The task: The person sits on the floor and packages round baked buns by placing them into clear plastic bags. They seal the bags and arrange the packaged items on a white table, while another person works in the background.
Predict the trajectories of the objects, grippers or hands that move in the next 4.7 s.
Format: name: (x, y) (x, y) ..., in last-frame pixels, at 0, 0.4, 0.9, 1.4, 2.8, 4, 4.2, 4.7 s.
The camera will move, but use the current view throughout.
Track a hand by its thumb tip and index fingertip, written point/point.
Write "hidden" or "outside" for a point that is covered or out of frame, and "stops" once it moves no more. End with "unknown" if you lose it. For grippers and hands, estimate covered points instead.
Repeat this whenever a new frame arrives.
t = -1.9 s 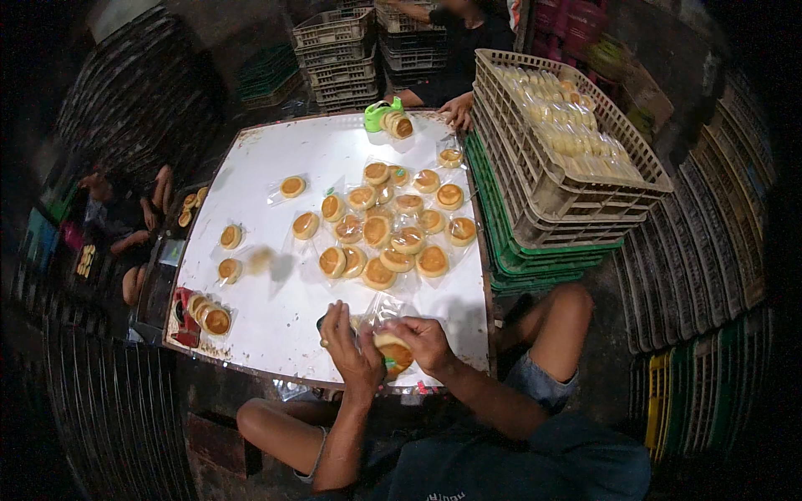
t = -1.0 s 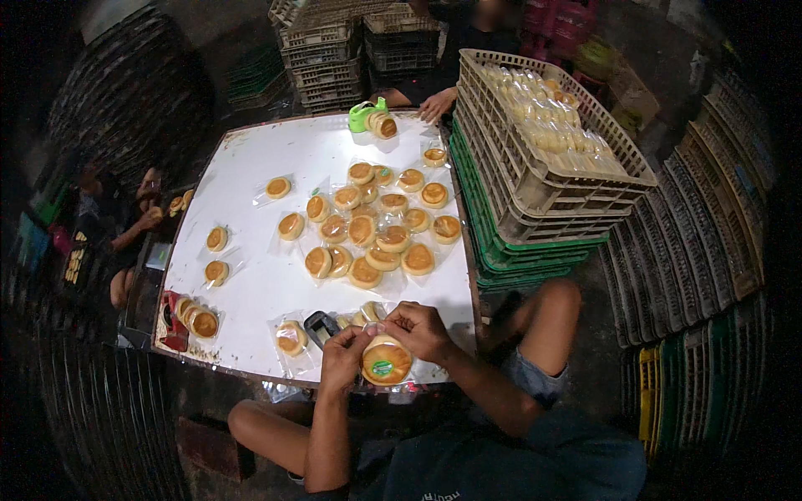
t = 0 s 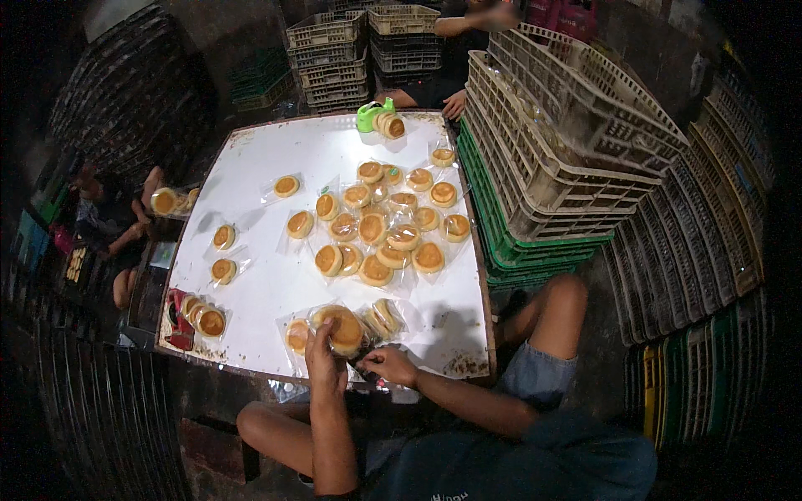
round bun in clear bag: (338, 329) (345, 330) (386, 343) (400, 304) hidden (399, 308) stops
round bun in clear bag: (298, 334) (298, 334) (298, 334) (294, 343) (396, 344) (395, 348) (400, 357) (377, 355)
left hand: (327, 323)/(331, 314) (343, 328)/(343, 315) (395, 353)/(396, 328) (300, 332)/(277, 340) (358, 314)/(374, 311) (379, 327)/(381, 331) (384, 330)/(386, 332) (363, 330)/(361, 334)
right hand: (361, 361)/(364, 361) (392, 369)/(400, 366) (393, 341)/(407, 327) (394, 314)/(402, 288) (405, 305)/(407, 297) (394, 333)/(396, 324) (396, 327)/(402, 323) (374, 344)/(367, 335)

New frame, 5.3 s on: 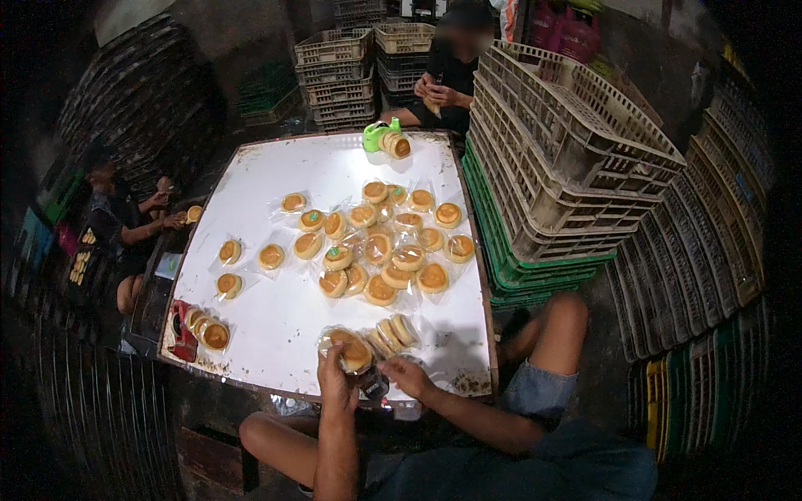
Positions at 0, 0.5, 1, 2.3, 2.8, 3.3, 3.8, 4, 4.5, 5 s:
round bun in clear bag: (350, 352) (341, 350) (380, 351) (413, 327) hidden hidden hidden hidden hidden hidden
round bun in clear bag: (396, 274) (396, 274) (396, 274) (400, 287) (406, 349) (390, 354) (390, 360) stops
left hand: (338, 344)/(342, 336) (345, 351)/(340, 335) (394, 365)/(391, 339) (385, 281)/(379, 285) (407, 343)/(402, 332) (381, 340)/(380, 329) (366, 336)/(378, 334) (370, 336)/(380, 333) (361, 333)/(372, 326) (367, 336)/(377, 332)
right hand: (378, 366)/(381, 365) (385, 394)/(397, 393) (388, 364)/(406, 362) (401, 325)/(430, 289) (419, 330)/(416, 325) (403, 328)/(404, 328) (402, 331)/(403, 334) (403, 331)/(403, 335) (403, 327)/(401, 335) (396, 341)/(402, 311)

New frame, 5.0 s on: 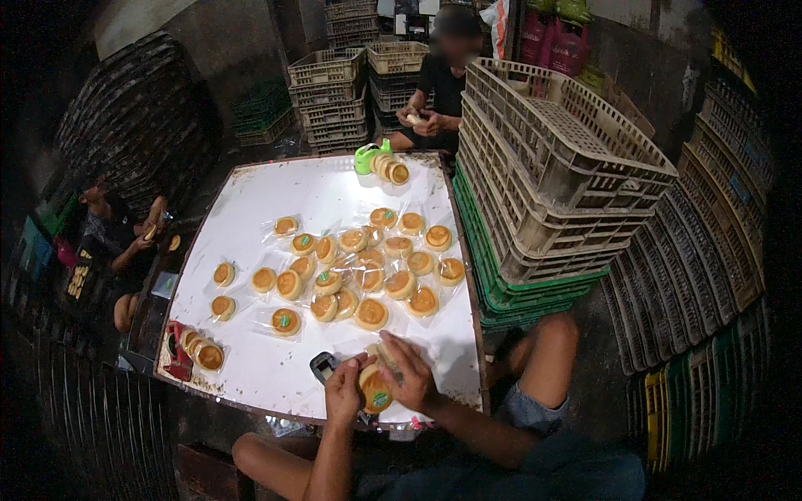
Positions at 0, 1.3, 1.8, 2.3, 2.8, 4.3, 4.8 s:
round bun in clear bag: (376, 387) (383, 385) (372, 388) (384, 389) (401, 388) (330, 365) (347, 365)
left hand: (357, 360)/(367, 356) (365, 357)/(382, 353) (349, 359)/(366, 352) (368, 366)/(382, 363) (407, 376)/(402, 370) (315, 356)/(322, 349) (349, 364)/(346, 349)
right hand: (385, 365)/(390, 337) (666, 199)/(667, 185) (650, 184)/(650, 166) (387, 374)/(389, 342) (414, 354)/(404, 338) (362, 382)/(371, 389) (398, 387)/(407, 388)

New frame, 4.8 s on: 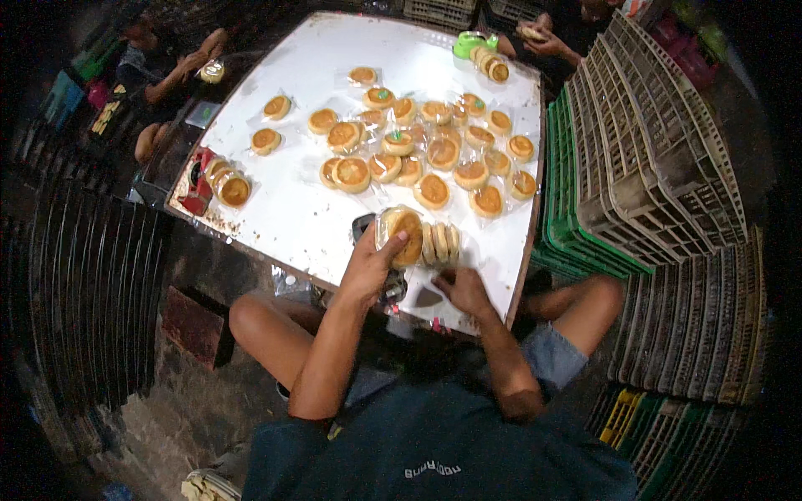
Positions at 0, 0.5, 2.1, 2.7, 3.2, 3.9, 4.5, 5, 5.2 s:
round bun in clear bag: (401, 235) (433, 276) hidden hidden (464, 241) stops
round bun in clear bag: (486, 200) (486, 200) (480, 249) (444, 276) (430, 276) (451, 287) (436, 285) (399, 253) (383, 247)
left hand: (407, 234)/(404, 218) (442, 274)/(439, 255) (466, 247)/(470, 241) (442, 266)/(446, 254) (413, 242)/(427, 241) (440, 261)/(436, 265) (423, 256)/(418, 260) (392, 235)/(394, 228) (373, 229)/(377, 221)
right hand: (433, 278)/(441, 283) (438, 280)/(458, 257) (490, 222)/(484, 221) (463, 250)/(462, 256) (429, 256)/(449, 224) (456, 252)/(461, 240) (434, 271)/(432, 271) (416, 263)/(417, 267) (384, 282)/(389, 288)

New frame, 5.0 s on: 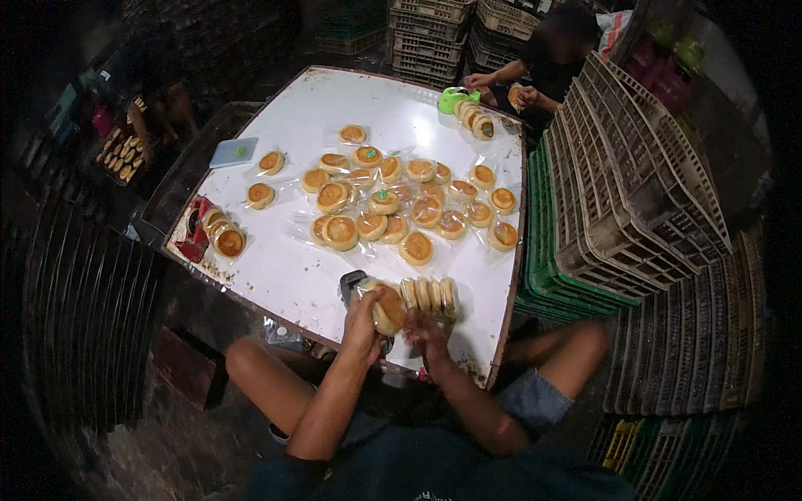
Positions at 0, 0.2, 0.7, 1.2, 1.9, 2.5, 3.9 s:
round bun in clear bag: (383, 308) (367, 303) (382, 307) (418, 330) (461, 287) hidden hidden
left hand: (377, 291)/(379, 285) (359, 286)/(364, 279) (390, 311)/(387, 287) (428, 330)/(434, 317) (413, 293)/(388, 285) (425, 290)/(407, 281) (551, 168)/(530, 133)
right hand: (402, 317)/(403, 321) (371, 335)/(377, 341) (408, 336)/(411, 343) (429, 332)/(442, 307) (426, 299)/(463, 272) (430, 298)/(461, 274) (729, 190)/(723, 186)

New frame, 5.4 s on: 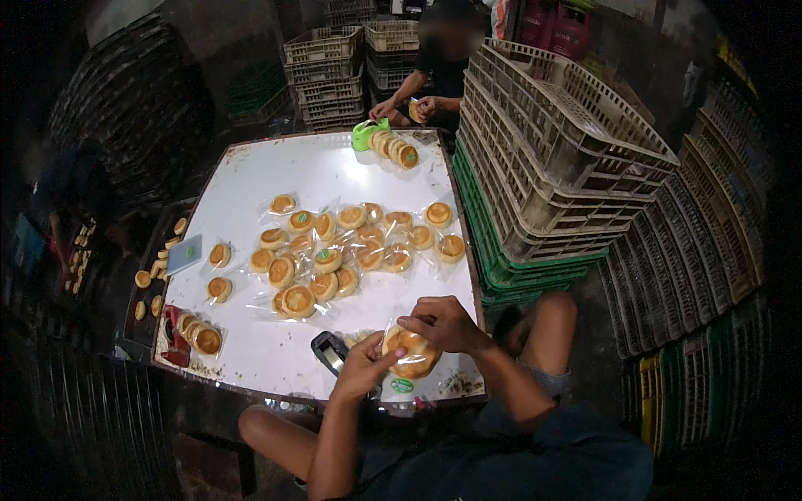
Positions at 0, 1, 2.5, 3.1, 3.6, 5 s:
round bun in clear bag: (412, 349) (409, 352) (395, 354) (337, 334) (355, 339) (391, 330)
left hand: (403, 353)/(401, 338) (383, 318)/(401, 316) (383, 328)/(379, 335) (321, 324)/(332, 317) (360, 346)/(359, 326) (334, 303)/(320, 293)
right hand: (404, 326)/(408, 319) (420, 315)/(421, 308) (399, 337)/(401, 344) (363, 371)/(369, 378) (397, 364)/(409, 363) (378, 330)/(389, 310)

